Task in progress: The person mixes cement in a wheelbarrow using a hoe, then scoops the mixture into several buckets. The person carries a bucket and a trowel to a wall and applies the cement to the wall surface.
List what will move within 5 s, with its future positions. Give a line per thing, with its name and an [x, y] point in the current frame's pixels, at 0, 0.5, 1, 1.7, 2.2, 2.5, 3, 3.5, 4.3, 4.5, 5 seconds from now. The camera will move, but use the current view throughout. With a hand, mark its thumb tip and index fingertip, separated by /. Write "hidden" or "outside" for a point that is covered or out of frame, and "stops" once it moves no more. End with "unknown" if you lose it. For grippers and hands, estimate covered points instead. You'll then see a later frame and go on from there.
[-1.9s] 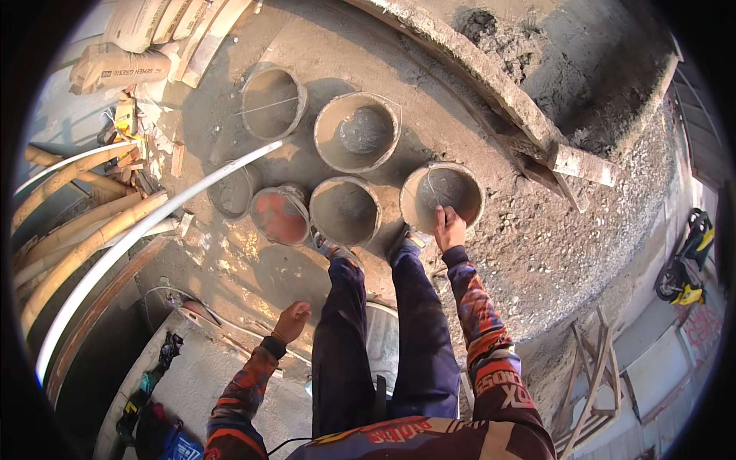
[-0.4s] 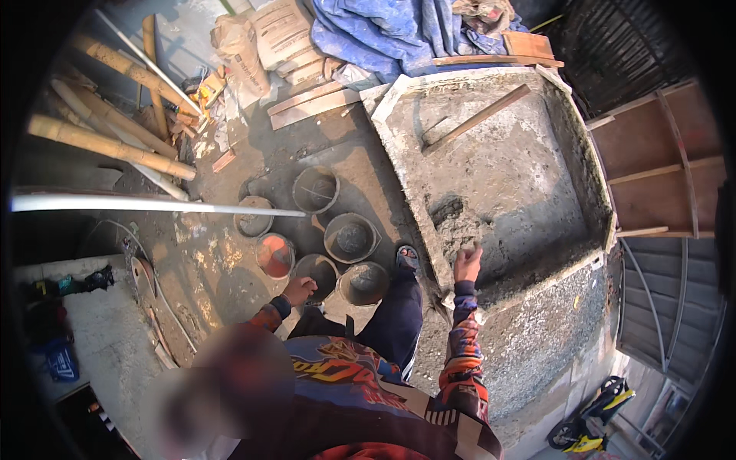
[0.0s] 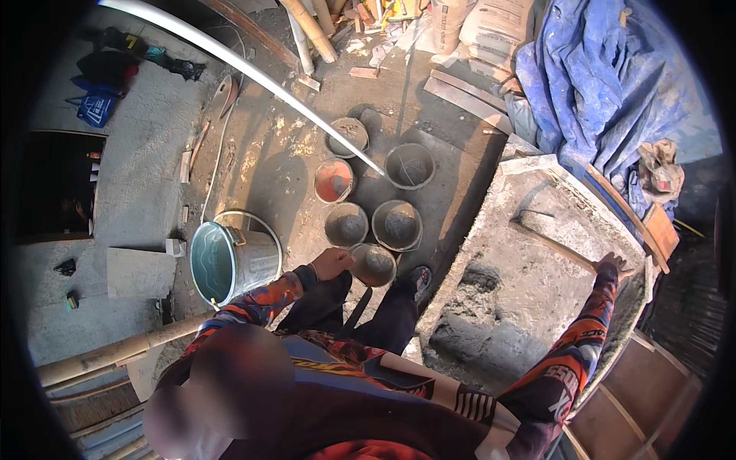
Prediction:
hoe with wooden handle: [558, 247] [538, 288] [482, 338] [456, 336] [466, 347] [488, 374] [471, 350] [361, 262] [350, 263] [355, 254] [392, 288]
left hand: [353, 261]/[349, 266] [357, 278]/[356, 282] [382, 319]/[383, 318] [423, 376]/[420, 348] [450, 397]/[453, 384] [482, 440]/[480, 437] outside [282, 311]/[296, 291] [269, 297]/[269, 293] [276, 286]/[275, 283] [254, 295]/[251, 286]
right hand: [595, 265]/[613, 256] [516, 352]/[518, 353] [444, 352]/[443, 357] [443, 327]/[445, 339] [466, 331]/[464, 335] [495, 347]/[490, 349] [476, 297]/[474, 302] [384, 238]/[384, 242] [348, 252]/[349, 253] [358, 243]/[356, 244] [405, 280]/[402, 280]

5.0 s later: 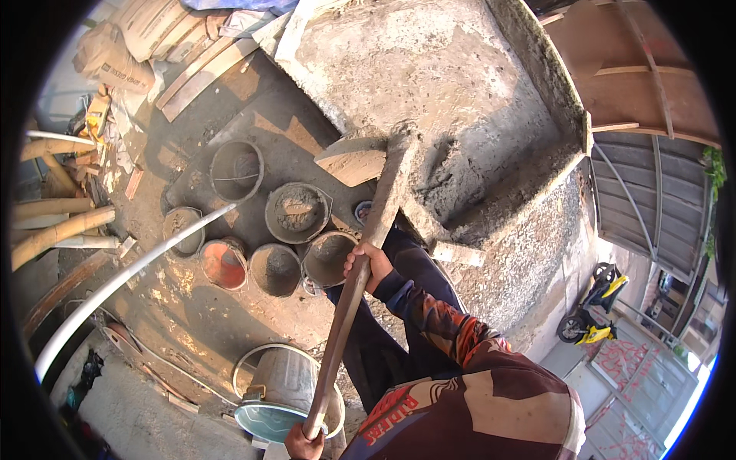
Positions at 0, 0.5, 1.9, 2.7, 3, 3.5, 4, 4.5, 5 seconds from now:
hoe with wooden handle: [362, 264] [490, 199] [416, 293] [320, 295] [302, 287] [351, 298] [489, 172] [484, 184] [497, 210]
left hand: [320, 430]/[308, 430] [443, 287]/[426, 280] outside [350, 402]/[344, 395] [325, 392]/[317, 387] [327, 428]/[318, 420] [447, 263]/[436, 252] [507, 255]/[488, 257] [559, 277]/[540, 253]
right hand: [357, 249]/[356, 253] [505, 165]/[503, 169] [368, 175]/[377, 192] [305, 281]/[310, 276] [299, 247]/[303, 250] [330, 310]/[330, 306] [495, 138]/[491, 144] [468, 167]/[468, 169] [468, 190]/[469, 193]

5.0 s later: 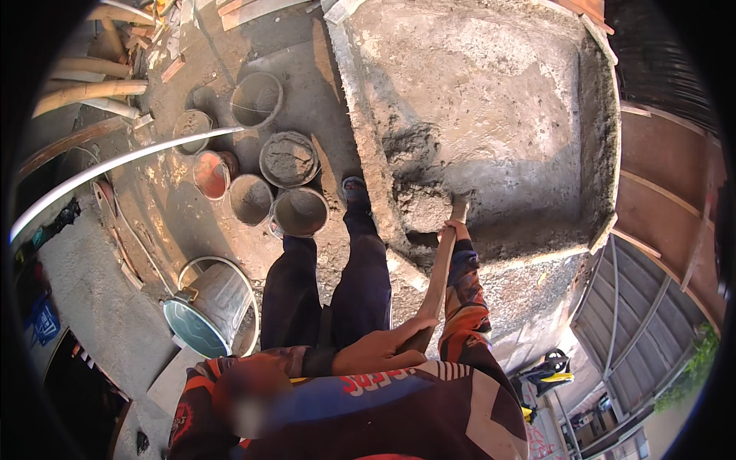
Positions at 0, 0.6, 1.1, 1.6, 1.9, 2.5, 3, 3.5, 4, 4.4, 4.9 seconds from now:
hoe with wooden handle: [444, 255] [344, 327] [165, 250] [171, 242] [230, 229] [206, 254] [227, 246] [271, 259] [468, 247] [498, 236] [444, 252]
left hand: [419, 358]/[427, 324] outside [104, 375]/[107, 336] [168, 347]/[170, 326] [272, 306]/[272, 304] [237, 346]/[231, 345] [260, 336]/[254, 337] [244, 364]/[238, 362] [367, 300]/[366, 285] [464, 288]/[458, 285] [426, 319]/[409, 307]
right hand: [446, 219]/[445, 223] [424, 216]/[423, 224] [217, 184]/[224, 186] [189, 194]/[194, 190] [223, 216]/[227, 202] [194, 248]/[194, 245] [218, 231]/[222, 231] [238, 287]/[240, 286] [503, 221]/[500, 223] [504, 219]/[516, 225] [441, 224]/[440, 229]

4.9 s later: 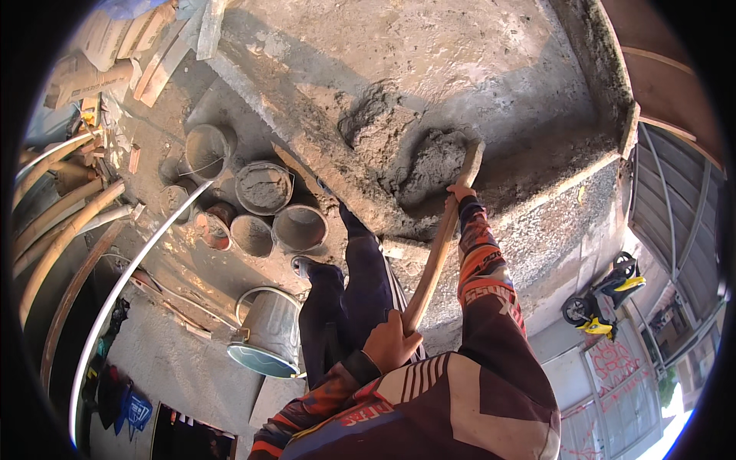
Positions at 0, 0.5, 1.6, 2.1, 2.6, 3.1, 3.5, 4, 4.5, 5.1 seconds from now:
hoe with wooden handle: [446, 228] [459, 252] [204, 381] [201, 316] [252, 265] [234, 274] [237, 282] [304, 275] [489, 196] [417, 234]
left hand: [418, 332]/[401, 319] [442, 410]/[456, 371] outside [217, 409]/[209, 385] [323, 321]/[319, 316] [293, 337]/[292, 333] [307, 358]/[305, 356] [293, 395]/[289, 387] [419, 296]/[416, 281] [377, 351]/[367, 341]
right hand: [446, 184]/[448, 189] [457, 184]/[458, 193] [229, 268]/[234, 268] [204, 250]/[207, 247] [241, 270]/[239, 258] [228, 261]/[228, 251] [233, 298]/[233, 295] [271, 320]/[274, 316] [507, 152]/[507, 156] [427, 197]/[428, 199]

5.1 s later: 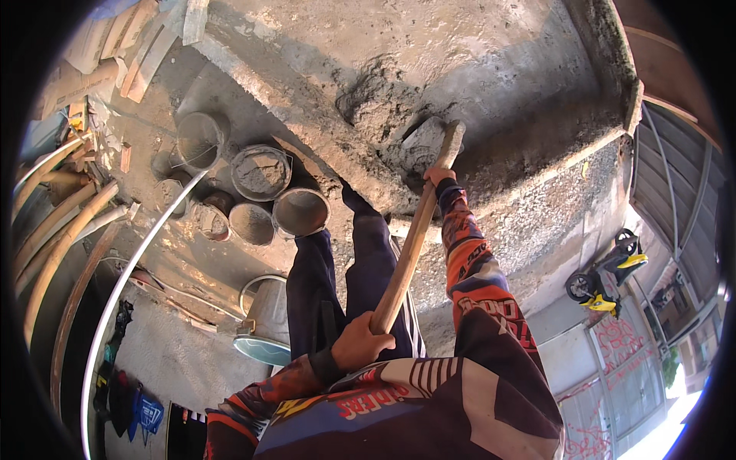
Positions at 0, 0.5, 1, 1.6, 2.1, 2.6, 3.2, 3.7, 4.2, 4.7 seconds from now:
hoe with wooden handle: [423, 213] [461, 232] [429, 171] [451, 223] [339, 362] [237, 354] [294, 273] [291, 271] [285, 270] [322, 276]
left hand: [394, 339]/[382, 329] [441, 395]/[427, 361] [385, 293]/[384, 286] [411, 418]/[412, 343] outside outside/[246, 455] [359, 332]/[349, 322] [357, 340]/[354, 340] [345, 353]/[341, 355] [298, 379]/[289, 377]
right hand: [428, 174]/[429, 177] [451, 167]/[453, 172] [438, 122]/[439, 128] [446, 145]/[447, 150] [391, 183]/[399, 199] [235, 250]/[244, 251] [283, 265]/[283, 252] [288, 275]/[291, 271] [282, 281]/[284, 282] [282, 324]/[283, 319]

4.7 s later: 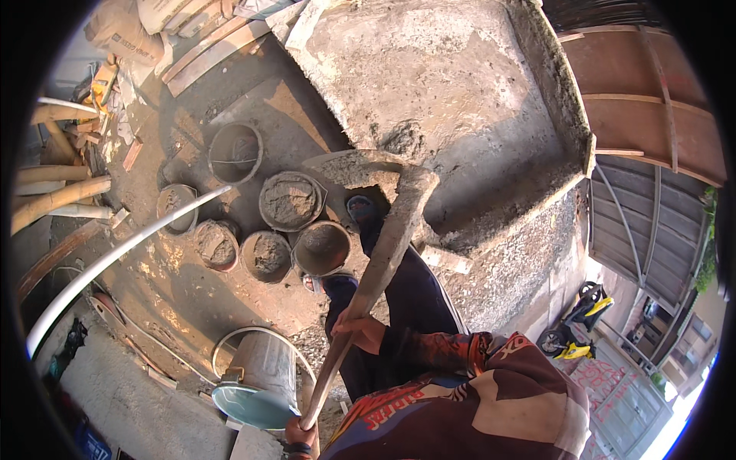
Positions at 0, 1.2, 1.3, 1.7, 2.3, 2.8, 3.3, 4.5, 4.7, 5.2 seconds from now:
hoe with wooden handle: [370, 287] [475, 187] [488, 191] [526, 219] [280, 348] [297, 303] [306, 321] [409, 248] [478, 202] [471, 216]
left hand: [317, 423]/[306, 420] [532, 225]/[510, 207] [556, 230]/[537, 202] outside/[625, 381] outside [355, 390]/[345, 382] [371, 397]/[368, 395] [304, 354]/[297, 349] [410, 285]/[400, 272] [470, 278]/[452, 272]
right hand: [344, 325]/[343, 320] [447, 167]/[447, 171] [457, 169]/[458, 172] [489, 166]/[490, 171] [278, 241]/[286, 244] [287, 291]/[289, 274] [293, 317]/[293, 303] [402, 243]/[402, 240] [493, 172]/[491, 175] [465, 192]/[465, 196]

